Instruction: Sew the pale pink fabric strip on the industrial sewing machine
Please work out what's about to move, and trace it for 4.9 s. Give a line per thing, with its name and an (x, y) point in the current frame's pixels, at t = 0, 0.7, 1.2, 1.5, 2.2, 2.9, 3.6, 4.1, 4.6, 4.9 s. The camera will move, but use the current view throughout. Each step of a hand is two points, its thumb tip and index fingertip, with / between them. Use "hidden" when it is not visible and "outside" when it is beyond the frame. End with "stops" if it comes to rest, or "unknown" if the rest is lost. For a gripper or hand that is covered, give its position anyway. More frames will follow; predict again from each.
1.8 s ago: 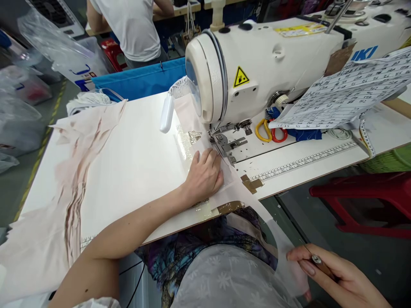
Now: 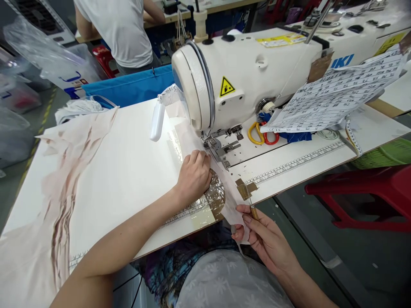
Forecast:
pale pink fabric strip: (225, 184) (222, 188) (224, 186) (226, 184) (231, 203) (213, 166) (210, 167) stops
wooden-handled awl: (253, 211) (250, 210) (263, 224) (268, 228) (285, 247) (221, 167) stops
left hand: (207, 167)/(211, 157) (211, 168)/(214, 159) (214, 171)/(214, 161) (214, 172)/(215, 162) (205, 155)/(209, 156) (206, 150)/(205, 154) stops
right hand: (245, 213)/(237, 209) (239, 211)/(232, 209) (254, 223)/(245, 220) (259, 228)/(249, 221) (267, 244)/(245, 242) (227, 170)/(222, 163) (227, 169)/(222, 163) (224, 169)/(220, 161) stops

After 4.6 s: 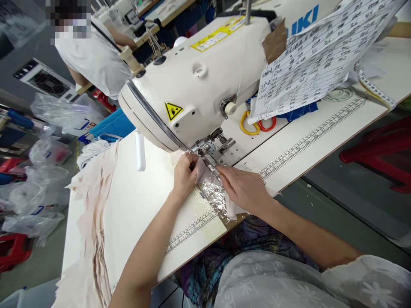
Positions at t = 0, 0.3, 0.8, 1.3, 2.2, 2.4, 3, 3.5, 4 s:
pale pink fabric strip: (208, 178) (209, 179) (233, 194) (237, 196) (237, 203) (245, 212) (236, 198) (233, 201) (229, 201)
wooden-handled awl: (216, 173) (216, 173) (279, 232) (290, 249) (260, 225) (274, 220) (253, 198) (243, 192) (233, 185)
left hand: (200, 160)/(198, 164) (201, 161)/(201, 164) (204, 169)/(209, 166) (205, 179)/(211, 167) (197, 174)/(207, 163) (201, 175)/(209, 164) (199, 171)/(210, 164) (199, 172)/(210, 165) (200, 174)/(208, 167)
right hand: (222, 175)/(217, 168) (221, 175)/(217, 167) (279, 231)/(260, 228) (289, 248)/(267, 243) (257, 228)/(249, 227) (260, 222)/(254, 222) (245, 198)/(238, 197) (238, 194)/(230, 192) (230, 186)/(223, 184)

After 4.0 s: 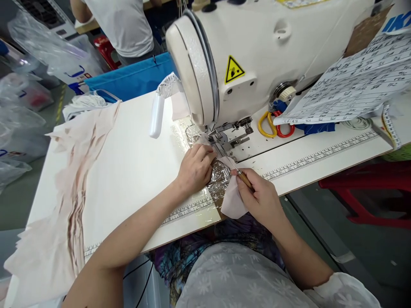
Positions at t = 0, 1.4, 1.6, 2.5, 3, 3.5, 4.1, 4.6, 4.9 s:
pale pink fabric strip: (232, 192) (221, 187) (219, 178) (218, 178) (216, 176) (215, 176) (216, 176) (217, 178) (233, 192)
wooden-handled awl: (243, 178) (243, 181) (237, 168) (229, 164) (229, 164) (229, 164) (228, 163) (230, 166) (261, 206)
left hand: (209, 160)/(217, 155) (210, 146)/(210, 151) (211, 145)/(209, 150) (212, 145)/(208, 150) (212, 144)/(209, 148) (211, 145)/(208, 148) (209, 146)/(207, 149) (213, 149)/(214, 151) (209, 160)/(218, 155)
right hand: (239, 178)/(231, 175) (236, 184)/(233, 174) (237, 170)/(233, 162) (231, 166)/(226, 158) (232, 166)/(227, 159) (230, 165)/(226, 159) (230, 164)/(225, 158) (234, 169)/(231, 162) (261, 207)/(253, 204)

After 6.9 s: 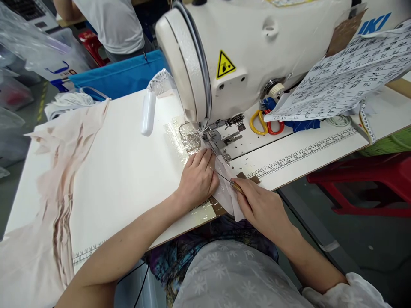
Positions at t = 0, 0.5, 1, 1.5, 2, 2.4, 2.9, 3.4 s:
pale pink fabric strip: (224, 188) (221, 183) (213, 175) (217, 171) (219, 166) (196, 144) (193, 141) (188, 136)
wooden-handled awl: (235, 186) (230, 180) (226, 174) (229, 178) (253, 183) (255, 181) (257, 182) (253, 177)
left hand: (216, 171)/(217, 155) (213, 167)/(216, 152) (201, 155)/(209, 146) (217, 170)/(216, 154) (218, 169)/(214, 154) (215, 170)/(215, 155) (216, 171)/(216, 156) (215, 168)/(214, 153)
right hand: (240, 189)/(232, 182) (234, 183)/(227, 177) (230, 177)/(223, 172) (233, 180)/(226, 175) (252, 185)/(246, 181) (253, 183)/(248, 179) (254, 184)/(249, 179) (248, 180)/(247, 165)

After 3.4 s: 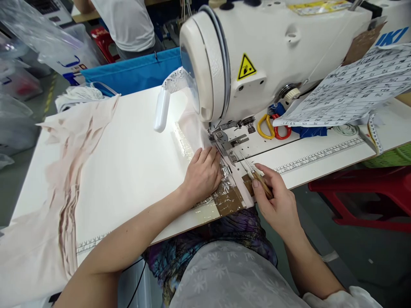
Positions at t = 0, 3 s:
pale pink fabric strip: (196, 135) (149, 186)
wooden-handled awl: (259, 179) (173, 178)
left hand: (221, 168)/(221, 153) (184, 221)/(182, 214)
right hand: (254, 182)/(254, 167) (160, 199)/(166, 183)

